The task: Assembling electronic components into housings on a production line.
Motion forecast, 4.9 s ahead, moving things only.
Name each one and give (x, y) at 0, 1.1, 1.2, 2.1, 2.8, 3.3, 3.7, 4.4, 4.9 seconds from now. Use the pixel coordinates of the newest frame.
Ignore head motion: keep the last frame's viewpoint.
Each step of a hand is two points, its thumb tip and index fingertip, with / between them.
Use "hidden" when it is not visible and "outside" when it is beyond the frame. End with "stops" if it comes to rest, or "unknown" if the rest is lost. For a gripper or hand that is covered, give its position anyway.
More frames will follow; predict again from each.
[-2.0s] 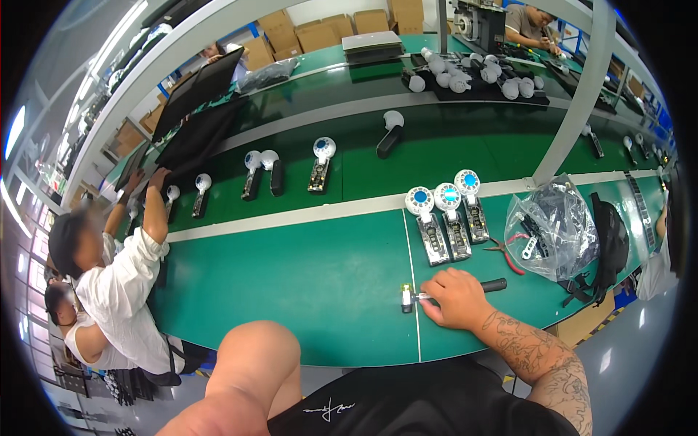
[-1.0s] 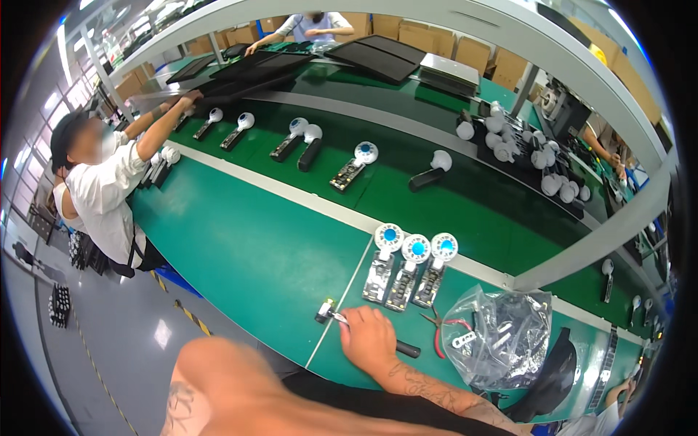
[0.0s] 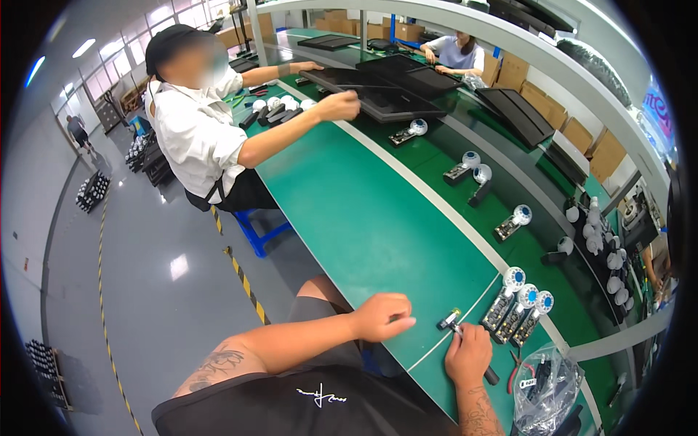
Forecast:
handheld fan with white head: (513, 222) (513, 222) (513, 222) (513, 222) (513, 222) (513, 222) (545, 249) (547, 259) (518, 294)
small black plastic clip: hidden hidden hidden hidden (356, 185) (396, 241) (419, 256) (411, 249) (411, 249)
left hand: (408, 325)/(396, 326) (352, 337)/(355, 334) (368, 336)/(370, 332) (307, 179)/(308, 167) (347, 191)/(361, 183) (384, 229)/(398, 228) (409, 255)/(422, 254) (401, 253)/(411, 246) (401, 252)/(410, 245)
right hand: (457, 340)/(461, 331) (446, 330)/(455, 317) (444, 324)/(451, 311) (429, 304)/(432, 292) (426, 306)/(429, 293) (426, 288)/(429, 271) (533, 256)/(544, 253) (544, 274)/(554, 266) (533, 252)/(538, 256)

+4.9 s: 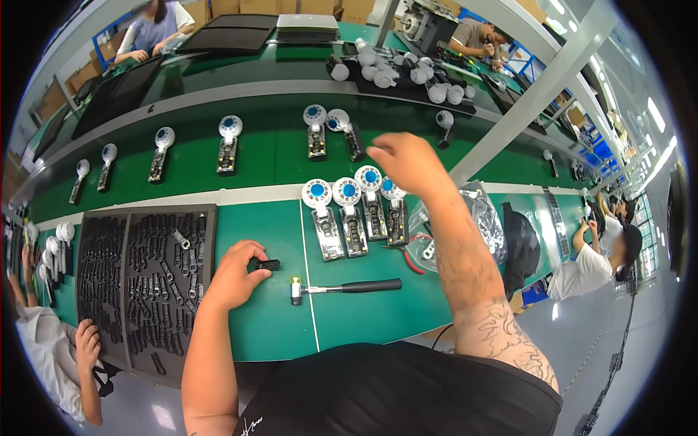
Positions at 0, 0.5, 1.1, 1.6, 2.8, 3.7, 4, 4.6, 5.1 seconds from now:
handheld fan with white head: (315, 132) (295, 139) (294, 206) stops
handheld fan with white head: (228, 145) (228, 145) (260, 134) (267, 208) stops
handheld fan with white head: (106, 167) (106, 167) (106, 167) (106, 167) (106, 167) (105, 194) (158, 288) (286, 292) (280, 283)
small black plastic clip: (267, 265) (273, 263) (271, 261) (274, 275) (304, 289) (283, 323) (323, 299) (325, 325) (299, 302)
left hand: (263, 276)/(262, 263) (269, 273)/(266, 261) (272, 270)/(269, 259) (270, 285)/(270, 272) (272, 270)/(281, 243) (123, 210)/(135, 187) (189, 320)/(190, 276) (314, 344)/(280, 292) (304, 324)/(272, 283)
right hand: (376, 157)/(382, 152) (295, 154)/(304, 135) (251, 158)/(259, 148) (204, 178)/(212, 172) (310, 296)/(290, 286) (291, 323)/(268, 315) (334, 303)/(307, 281) (333, 329)/(318, 304) (309, 316)/(302, 294)

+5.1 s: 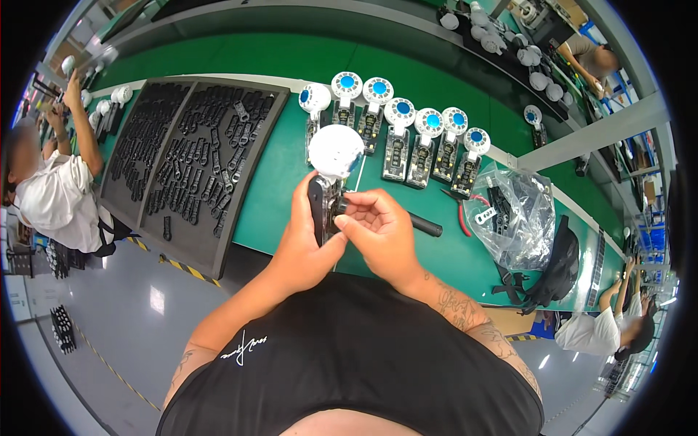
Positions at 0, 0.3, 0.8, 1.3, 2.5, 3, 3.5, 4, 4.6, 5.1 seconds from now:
small mallet with yellow and black head: (420, 223) (420, 223) (420, 223) (420, 223) (398, 245) (369, 225) (352, 232) (403, 206) (373, 213) (358, 223)
handheld fan with white head: (329, 183) (283, 178) (298, 168) (329, 160) (281, 161) (273, 166) (278, 164) (274, 163) (267, 170) (260, 165)
small black plastic clip: (341, 207) (372, 221) (345, 216) (326, 197) hidden hidden hidden hidden hidden hidden
left hand: (337, 232)/(322, 178) (296, 202)/(319, 191) (316, 216)/(326, 187) (327, 221)/(319, 177) (318, 222)/(314, 174) (311, 236)/(306, 164) (309, 240)/(306, 170) (309, 225)/(313, 173) (297, 199)/(311, 187) (296, 205)/(311, 184)
right hand: (346, 226)/(348, 200) (376, 226)/(372, 197) (350, 220)/(352, 193) (346, 213)/(350, 190) (366, 231)/(353, 203) (370, 237)/(358, 207) (367, 239)/(353, 214) (385, 227)/(376, 201) (368, 229)/(364, 211) (364, 229)/(356, 216)

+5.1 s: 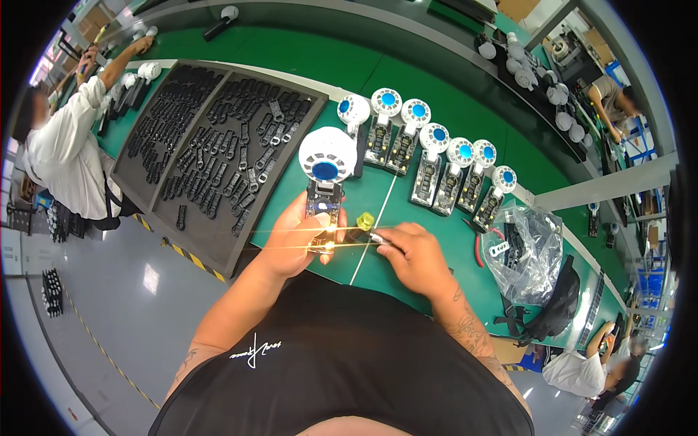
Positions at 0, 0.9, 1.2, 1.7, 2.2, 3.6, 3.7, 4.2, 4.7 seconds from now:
handheld fan with white head: (354, 125) (354, 125) (354, 125) (348, 133) (272, 81) (322, 168) (310, 168) (313, 170) (366, 164)
handheld fan with white head: (325, 187) (306, 164) (331, 60) (343, 51) stops
small black plastic clip: hidden hidden hidden hidden hidden (425, 215) (417, 216) (398, 231) (372, 193)
left hand: (325, 217)/(341, 197) (314, 173)/(324, 163) (332, 72)/(330, 82) (346, 159)/(334, 159) (271, 107)/(256, 96) (336, 214)/(354, 182) (317, 196)/(335, 177) (309, 188)/(328, 177) (360, 223)/(360, 173)
right hand: (384, 247)/(378, 234) (373, 242)/(372, 228) (371, 247)/(370, 232) (374, 246)/(372, 231) (377, 242)/(376, 228) (428, 208)/(408, 198) (427, 206)/(406, 197) (407, 224)/(389, 208) (371, 211)/(374, 186)

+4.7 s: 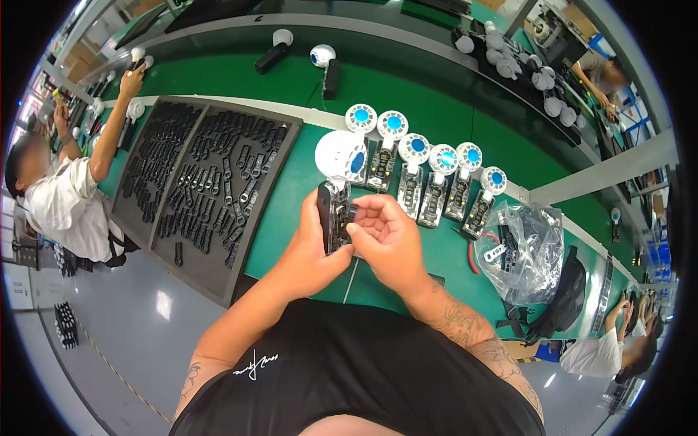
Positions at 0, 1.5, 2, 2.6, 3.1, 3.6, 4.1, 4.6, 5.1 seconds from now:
small mallet with yellow and black head: (435, 279) (367, 244) (378, 206) (372, 244) (367, 242) stops
handheld fan with white head: (360, 131) (360, 131) (360, 131) (360, 131) (360, 131) (360, 136) (229, 115) (244, 125) (339, 222)
handheld fan with white head: (337, 191) (295, 175) (308, 181) (298, 173) (302, 96) (214, 68) stops
left hand: (343, 246)/(338, 196) (316, 238)/(310, 189) (316, 223)/(319, 192) (296, 206)/(303, 189) (284, 121)/(291, 121) (362, 161)/(344, 155) (240, 143)/(230, 128) (243, 156)/(236, 139) (307, 218)/(322, 196)
right hand: (352, 234)/(353, 208) (375, 244)/(368, 213) (373, 229)/(366, 201) (357, 244)/(352, 229) (356, 245)/(351, 230) (355, 248)/(350, 231) (357, 246)/(353, 228) (358, 246)/(353, 229) (363, 241)/(353, 233)

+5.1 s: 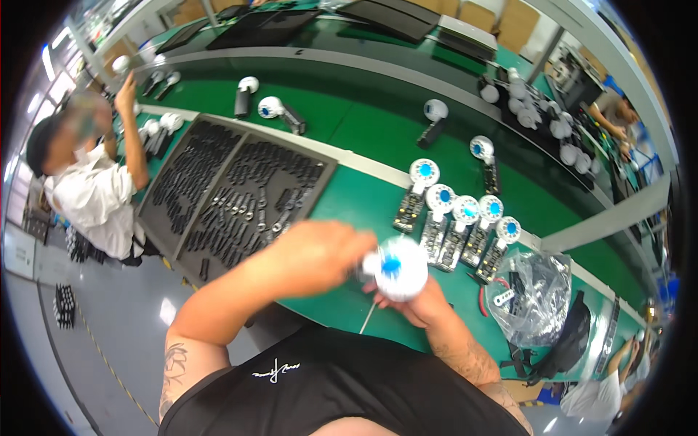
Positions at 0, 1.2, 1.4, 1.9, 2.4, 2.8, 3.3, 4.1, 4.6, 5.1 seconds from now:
small mallet with yellow and black head: (390, 281) (390, 281) (390, 281) (390, 281) (390, 281) (396, 283) (387, 267) (399, 273) (384, 289) (387, 285)
handheld fan with white head: (376, 267) (341, 242) (344, 244) (375, 244) (380, 242) (351, 237) (336, 232) (339, 232) (327, 236) (332, 234)
small black plastic clip: hidden (404, 281) (396, 280) (376, 262) (378, 261) hidden hidden hidden hidden hidden
left hand: (341, 257)/(357, 238) (331, 248)/(346, 248) (335, 250)/(350, 247) (371, 288)/(370, 240) (373, 277)/(370, 233) (351, 281)/(356, 233) (346, 278)/(346, 230) (341, 283)/(342, 227) (333, 256)/(341, 237) (331, 252)/(343, 237)
right hand: (387, 278)/(378, 271) (401, 292)/(403, 268) (396, 292)/(397, 267) (377, 280)/(382, 257) (380, 273)/(385, 258) (390, 275)/(393, 264) (394, 285)/(386, 261) (386, 276)/(376, 253) (380, 289)/(375, 275) (373, 285)/(369, 272)

